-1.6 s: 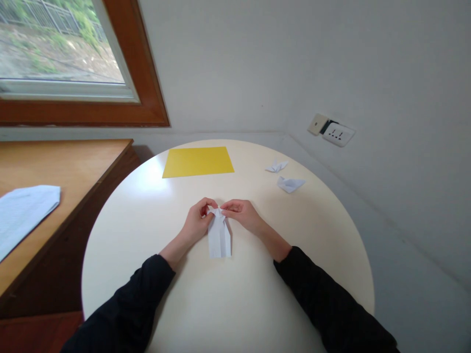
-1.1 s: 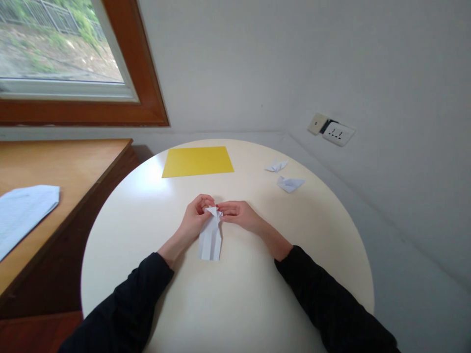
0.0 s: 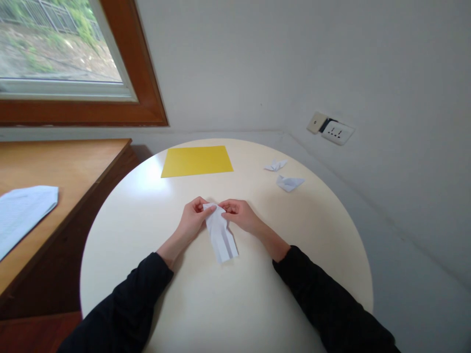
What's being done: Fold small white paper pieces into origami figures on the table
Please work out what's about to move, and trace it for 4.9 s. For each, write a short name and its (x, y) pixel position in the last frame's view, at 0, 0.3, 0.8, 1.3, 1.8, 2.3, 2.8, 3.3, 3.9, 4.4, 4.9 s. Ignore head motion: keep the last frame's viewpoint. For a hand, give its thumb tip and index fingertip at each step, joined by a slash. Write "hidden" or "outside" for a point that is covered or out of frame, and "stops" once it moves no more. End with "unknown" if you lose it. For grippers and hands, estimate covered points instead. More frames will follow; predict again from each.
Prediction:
creased white paper strip: (222, 233) (216, 233) (217, 233) (223, 232) (224, 234) (229, 234) (225, 236) (209, 233) (209, 234) (213, 226) (224, 209)
left hand: (218, 207)/(209, 210) (216, 206)/(205, 209) (213, 204)/(203, 210) (215, 205)/(205, 211) (218, 211)/(215, 209) (218, 211)/(212, 211) (217, 211)/(210, 210) (218, 209)/(213, 209) (219, 210)/(214, 209) (223, 218)/(218, 213) (215, 213)/(212, 209)
right hand: (221, 216)/(217, 209) (219, 214)/(217, 211) (217, 212)/(224, 215) (218, 211)/(222, 210) (220, 215)/(220, 216) (217, 214)/(218, 210) (219, 211)/(221, 216) (225, 208)/(227, 212) (217, 210)/(220, 208) (225, 202)/(230, 206) (240, 197)/(241, 199)

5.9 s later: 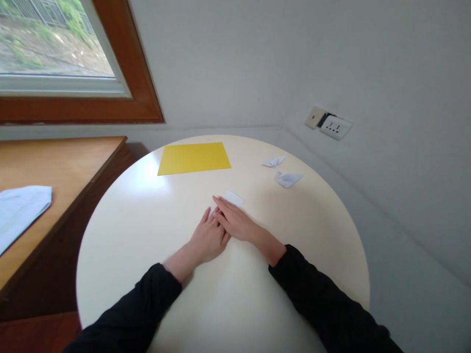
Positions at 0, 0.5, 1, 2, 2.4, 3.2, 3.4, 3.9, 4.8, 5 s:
creased white paper strip: (228, 200) (228, 200) (228, 200) (228, 200) (228, 200) (228, 200) (228, 200) (225, 216) (177, 190) (172, 192)
left hand: (230, 230)/(232, 217) (234, 232)/(230, 216) (233, 233)/(233, 214) (233, 233)/(232, 213) (231, 234)/(230, 214) (231, 234)/(229, 215) (229, 235)/(228, 216) (219, 247)/(220, 227) (188, 208)/(186, 197) (212, 207)/(214, 206)
right hand: (215, 213)/(210, 198) (220, 210)/(214, 200) (233, 202)/(230, 191) (227, 205)/(220, 194) (234, 200)/(228, 186) (225, 205)/(220, 189) (225, 205)/(221, 189) (239, 197)/(235, 180) (239, 197)/(234, 185) (255, 191)/(248, 187)

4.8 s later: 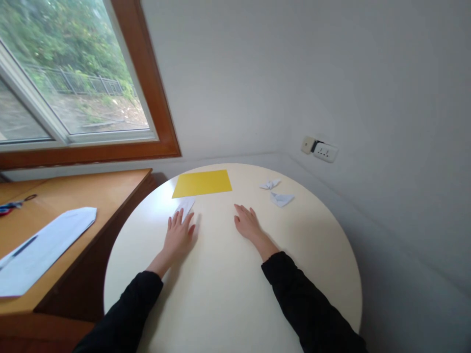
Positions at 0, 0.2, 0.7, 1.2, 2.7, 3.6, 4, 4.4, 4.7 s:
larger white origami bird: (281, 199) (281, 199) (281, 198) (234, 203) (224, 222) (218, 224) (218, 225) (217, 221) (215, 220)
left hand: (192, 225)/(192, 215) (211, 223)/(214, 222) (215, 227)/(216, 230) (214, 216)/(217, 216) (215, 230)/(220, 220) (217, 228)/(216, 220) (216, 228)/(214, 221) (214, 222)/(209, 217) (214, 220)/(212, 217)
right hand: (237, 216)/(233, 205) (250, 210)/(245, 207) (279, 203)/(277, 203) (234, 212)/(233, 213) (230, 214)/(228, 215) (223, 226)/(228, 215) (222, 229)/(225, 221) (223, 224)/(226, 221) (221, 224)/(222, 223)

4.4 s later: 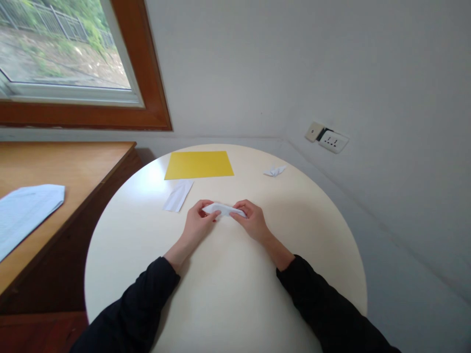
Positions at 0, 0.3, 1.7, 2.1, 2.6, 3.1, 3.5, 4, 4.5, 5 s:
larger white origami bird: (224, 210) (223, 209) (220, 211) (221, 211) (222, 206) (221, 208) (220, 207) (216, 204) (217, 203) (213, 202)
left hand: (221, 211)/(214, 205) (223, 210)/(217, 205) (225, 217)/(222, 202) (223, 216)/(221, 203) (226, 217)/(226, 208) (226, 216)/(226, 212) (227, 215)/(227, 211) (217, 212)/(218, 211) (218, 212)/(218, 211) (221, 208)/(220, 203)
right hand: (230, 213)/(234, 210) (230, 214)/(231, 213) (228, 214)/(224, 209) (227, 214)/(225, 209) (230, 211)/(227, 204) (223, 218)/(223, 209) (228, 213)/(223, 206) (223, 213)/(218, 208) (225, 210)/(218, 202) (223, 210)/(219, 200)

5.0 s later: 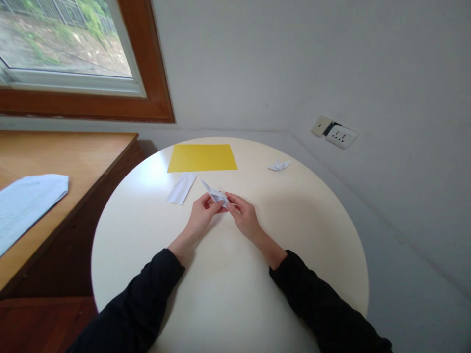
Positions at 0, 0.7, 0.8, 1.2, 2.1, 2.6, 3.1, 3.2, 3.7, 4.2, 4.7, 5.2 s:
left hand: (226, 201)/(224, 196) (225, 200)/(221, 197) (224, 200)/(220, 198) (221, 199)/(213, 186) (222, 202)/(223, 198) (227, 201)/(223, 195) (225, 199)/(222, 198) (225, 198)/(221, 200) (227, 205)/(220, 195) (222, 199)/(214, 193) (215, 196)/(214, 196) (220, 200)/(216, 197)
right hand: (227, 203)/(223, 194) (225, 206)/(227, 194) (224, 206)/(226, 197) (228, 202)/(229, 201) (224, 206)/(226, 202) (223, 211)/(219, 210) (230, 207)/(223, 209) (230, 207)/(223, 208) (234, 203)/(237, 195) (232, 201)/(226, 201) (234, 199)/(229, 201) (230, 202)/(228, 198)

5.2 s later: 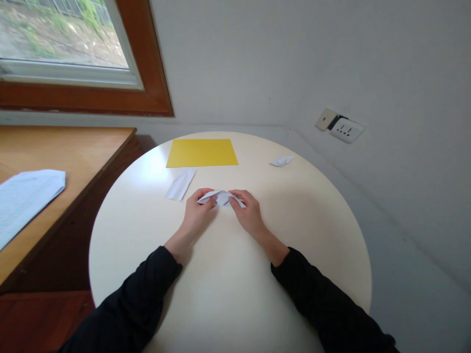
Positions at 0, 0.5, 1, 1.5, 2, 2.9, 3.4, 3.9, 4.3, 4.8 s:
left hand: (219, 196)/(215, 193) (216, 198)/(209, 190) (223, 198)/(221, 197) (220, 197)/(212, 189) (221, 200)/(211, 186) (226, 202)/(212, 182) (225, 203)/(216, 185) (217, 194)/(217, 195) stops
right hand: (229, 199)/(228, 194) (227, 199)/(225, 194) (228, 202)/(227, 197) (227, 205)/(222, 203) (224, 205)/(224, 198) (227, 203)/(220, 196) (227, 203)/(220, 195) (224, 204)/(225, 191) (223, 205)/(225, 191) (220, 207)/(224, 204)

